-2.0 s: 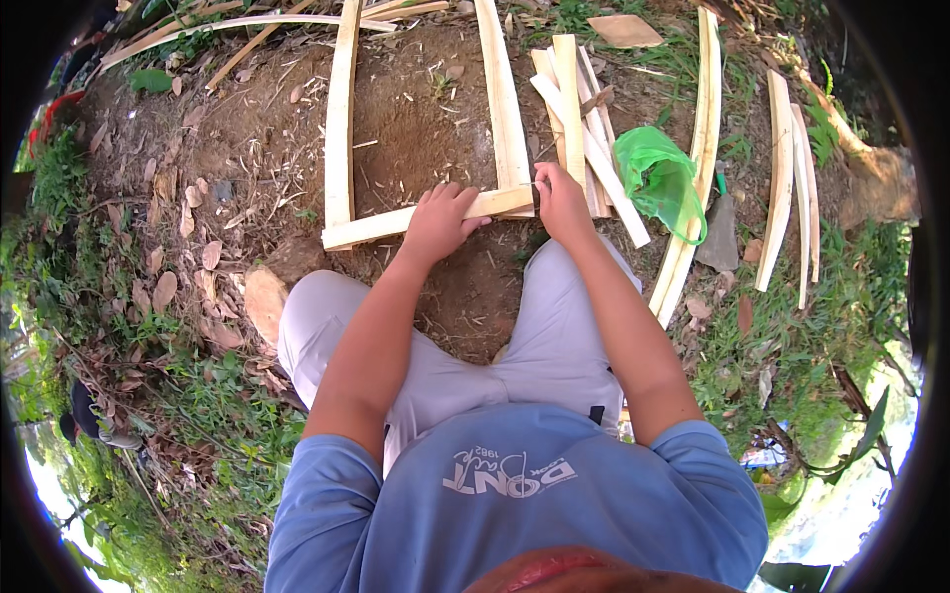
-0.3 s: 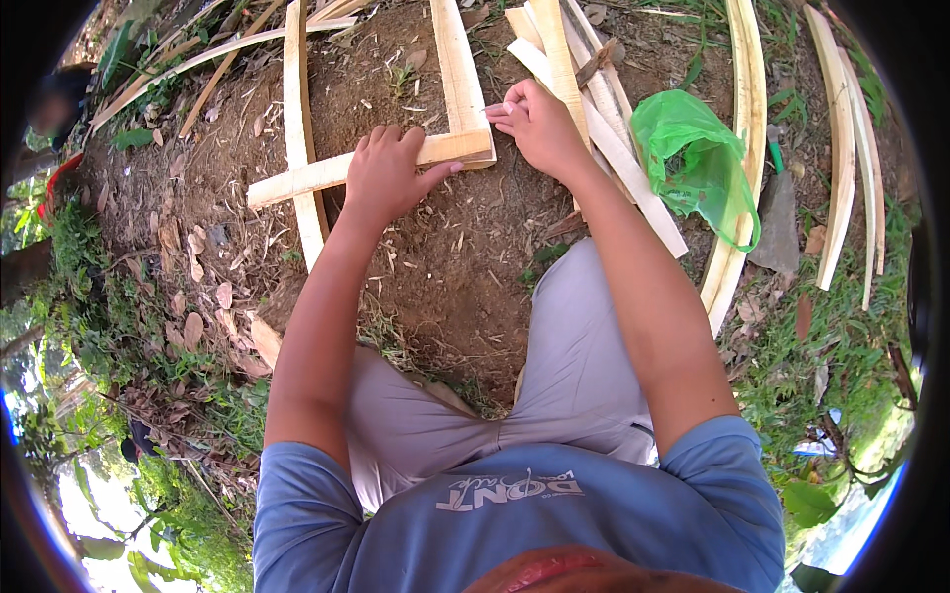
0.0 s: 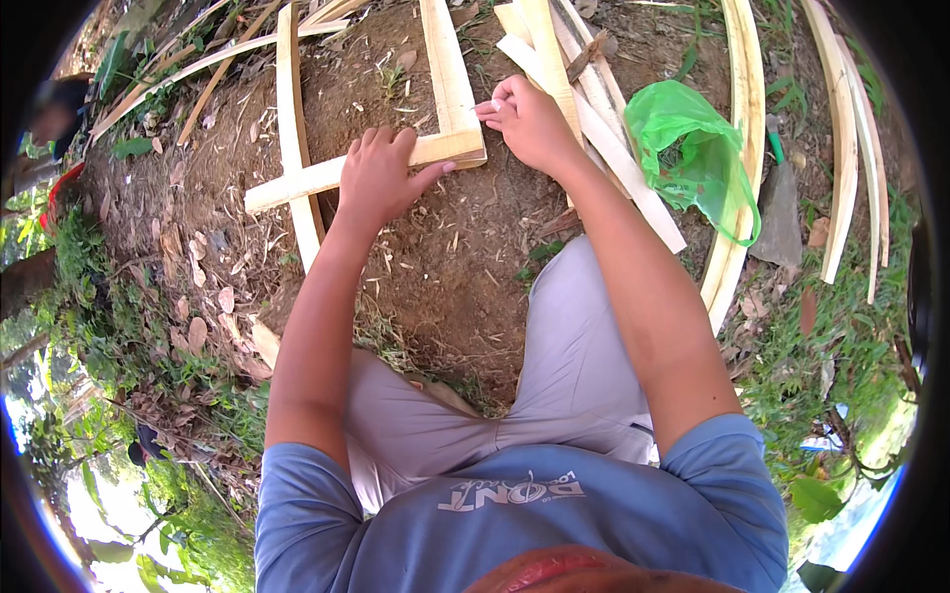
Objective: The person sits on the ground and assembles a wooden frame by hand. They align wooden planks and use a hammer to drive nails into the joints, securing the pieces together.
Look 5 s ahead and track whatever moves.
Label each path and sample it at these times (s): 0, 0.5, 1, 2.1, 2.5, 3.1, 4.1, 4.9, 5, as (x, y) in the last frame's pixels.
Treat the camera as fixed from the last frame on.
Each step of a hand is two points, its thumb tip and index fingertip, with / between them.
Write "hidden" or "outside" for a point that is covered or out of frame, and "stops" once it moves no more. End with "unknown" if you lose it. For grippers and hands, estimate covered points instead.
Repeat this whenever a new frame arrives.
small metal nail: (471, 108) (471, 109) (470, 106) hidden hidden hidden hidden (458, 132) (459, 134)
left hand: (449, 167)/(406, 150) (451, 166)/(409, 149) (452, 166)/(409, 150) (457, 170)/(414, 153) (457, 169)/(413, 154) (455, 170)/(412, 155) (466, 138)/(459, 117) stops
right hand: (495, 99)/(494, 104) (496, 100)/(496, 105) (496, 99)/(495, 104) (476, 126)/(483, 124) (476, 121)/(484, 122) (475, 122)/(484, 122) (476, 136)/(474, 124) (475, 137)/(476, 133) (475, 136)/(476, 132)

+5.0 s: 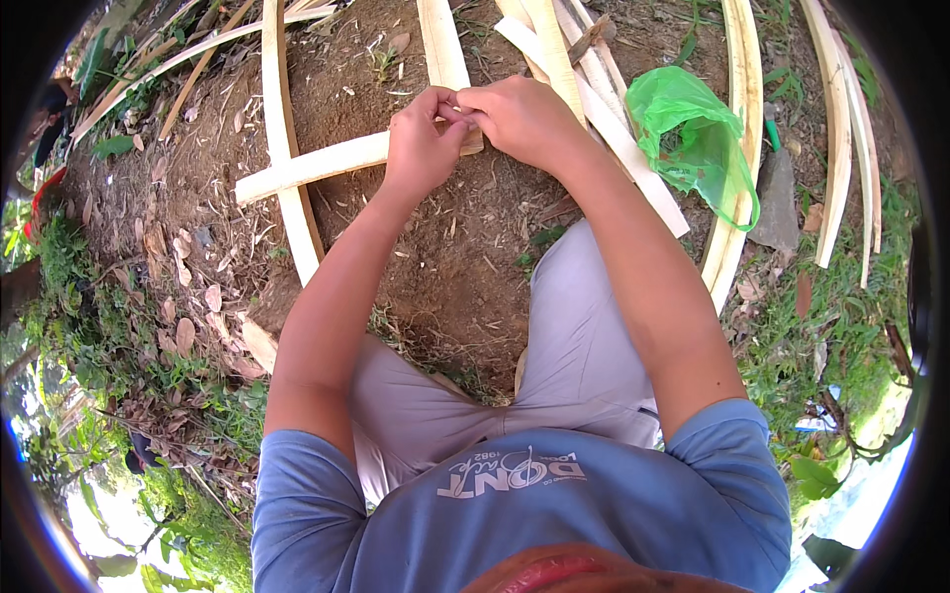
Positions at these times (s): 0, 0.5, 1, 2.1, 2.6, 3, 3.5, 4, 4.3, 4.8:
green-handled claw hammer: (772, 133) (772, 133) (767, 130) (853, 148) (562, 161) (530, 145) (541, 125) (524, 157) (524, 152) (541, 163)
small metal nail: (459, 116) hidden hidden hidden (479, 110) (477, 109) hidden hidden hidden (484, 116)
left hand: (469, 122)/(460, 105) (460, 123)/(457, 120) (468, 122)/(464, 121) (490, 120)/(481, 119) (492, 118)/(477, 119) (483, 120)/(479, 121) (477, 118)/(480, 115) (474, 120)/(473, 123) stops
right hand: (476, 118)/(477, 114) (482, 96)/(480, 81) (782, 136)/(786, 137) (840, 126)/(842, 118) (555, 174)/(549, 148) (535, 166)/(533, 140) (534, 152)/(538, 120) (526, 170)/(526, 138) (525, 173)/(526, 142) (535, 177)/(530, 151)

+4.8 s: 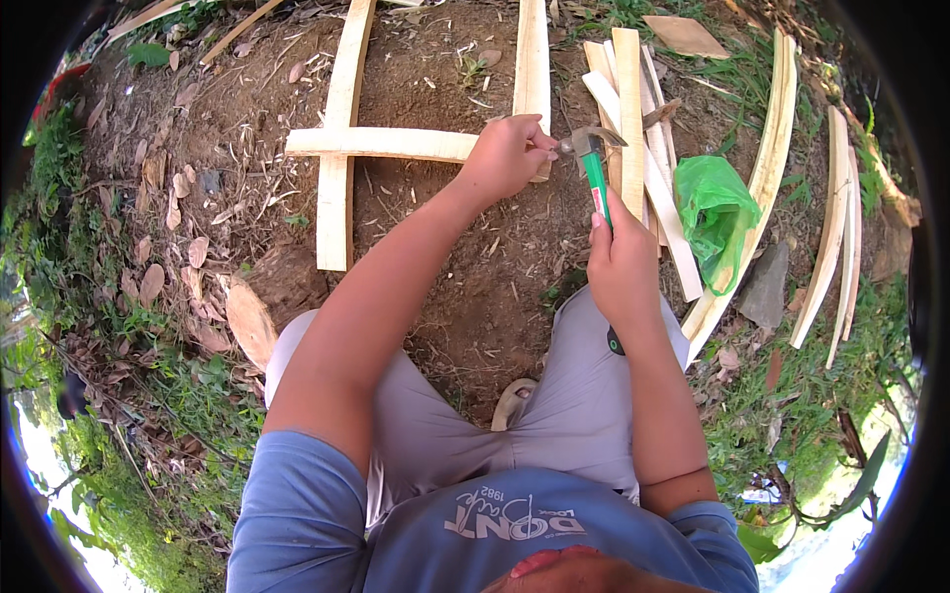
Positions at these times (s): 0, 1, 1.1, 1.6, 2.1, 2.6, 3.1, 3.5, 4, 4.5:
green-handled claw hammer: (601, 208) (564, 212) (574, 207) (551, 222) (562, 211) (602, 217) (603, 190) (598, 197) (608, 200) (624, 211)
right hand: (599, 218)/(598, 195) (567, 239)/(564, 189) (575, 231)/(575, 179) (544, 245)/(538, 199) (551, 231)/(548, 190) (598, 221)/(603, 187) (594, 213)/(606, 174) (589, 217)/(596, 185) (600, 219)/(609, 188) (610, 227)/(611, 204)

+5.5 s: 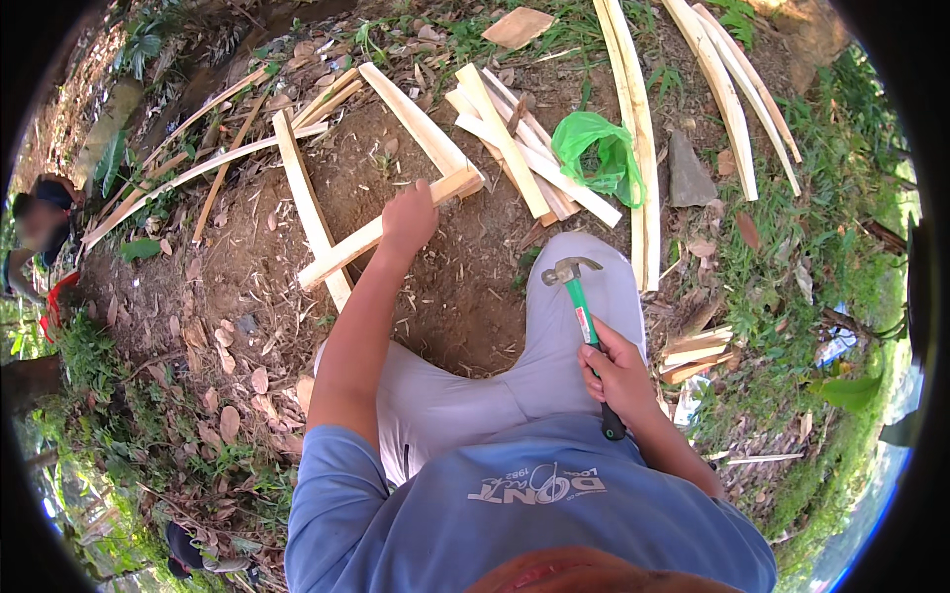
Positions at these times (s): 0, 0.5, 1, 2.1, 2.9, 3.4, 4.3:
short wooden crosspiece: (383, 228) (380, 233) (374, 240) (401, 264) (407, 258) stops
green-handled claw hammer: (588, 329) (623, 327) (614, 294) (485, 265) (433, 215) (423, 191) (434, 216)
left hand: (430, 208)/(418, 197) (420, 207)/(416, 201) (408, 219)/(405, 210) (410, 238)/(387, 247) (419, 255)/(399, 260) stops
right hand: (583, 354)/(579, 313) (617, 354)/(614, 314) (611, 323)/(601, 298) (498, 294)/(486, 272) (459, 241)/(448, 211) (448, 233)/(437, 198) (456, 242)/(447, 214)

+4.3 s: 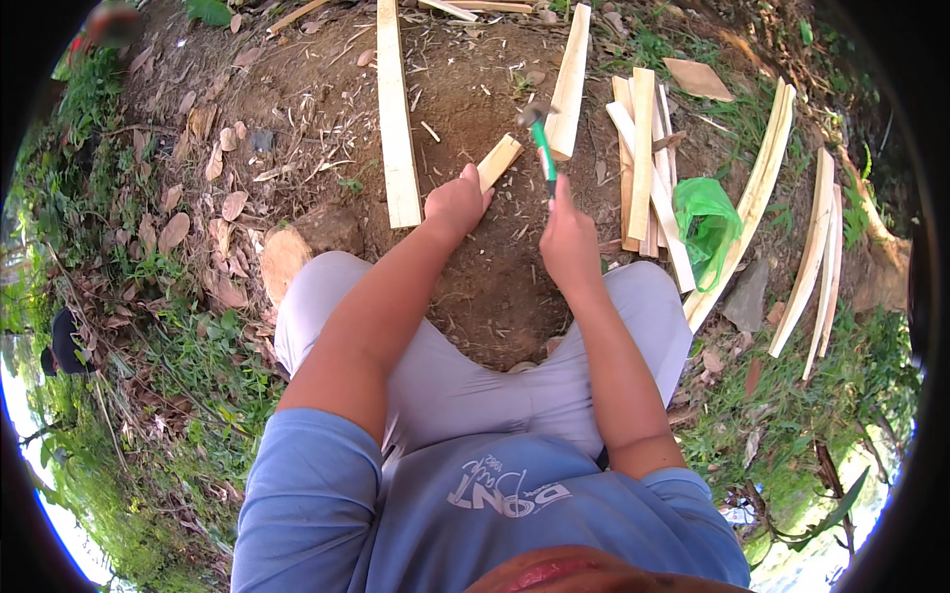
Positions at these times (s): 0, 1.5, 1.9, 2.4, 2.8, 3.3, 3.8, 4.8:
green-handled claw hammer: (548, 166) (538, 177) (536, 174) (544, 154) (565, 152) (532, 168) (545, 156) (585, 142)
right hand: (550, 205)/(559, 174) (547, 210)/(555, 179) (541, 215)/(553, 181) (541, 210)/(558, 173) (556, 198)/(580, 161) (540, 211)/(550, 177) (545, 206)/(560, 172) (579, 197)/(599, 159)

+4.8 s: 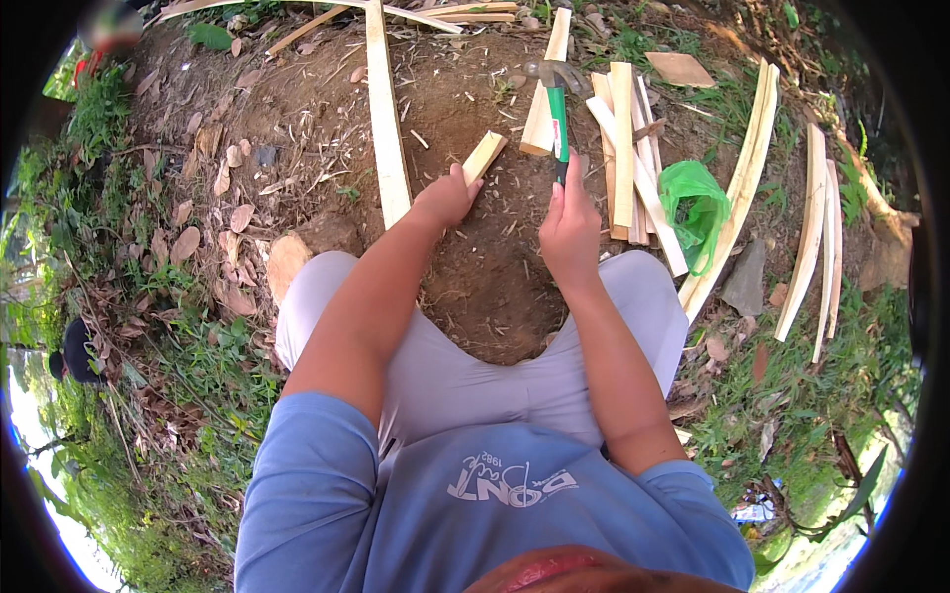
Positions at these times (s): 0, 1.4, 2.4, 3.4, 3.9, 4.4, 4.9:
short wooden crosspiece: (460, 184) (389, 157) (386, 161) (383, 196) (400, 207) stops
green-handled claw hammer: (560, 133) (576, 123) (573, 157) (552, 153) (539, 161) (525, 166) (522, 170)
long wooden plank: (548, 85) (558, 77) (533, 109) (471, 103) stops
short thin wooden slat: (623, 144) (623, 144) (598, 153) (553, 141) stops
left hand: (477, 181)/(454, 181) (447, 153)/(403, 159) (454, 146)/(413, 157) (454, 186)/(413, 185) (468, 207)/(429, 194) (459, 220)/(423, 201) (459, 218)/(423, 199)
right hand: (559, 186)/(575, 148) (530, 126)/(560, 143) (542, 186)/(561, 177) (545, 174)/(553, 185) (518, 173)/(533, 182) (506, 200)/(519, 186) (505, 205)/(515, 189)

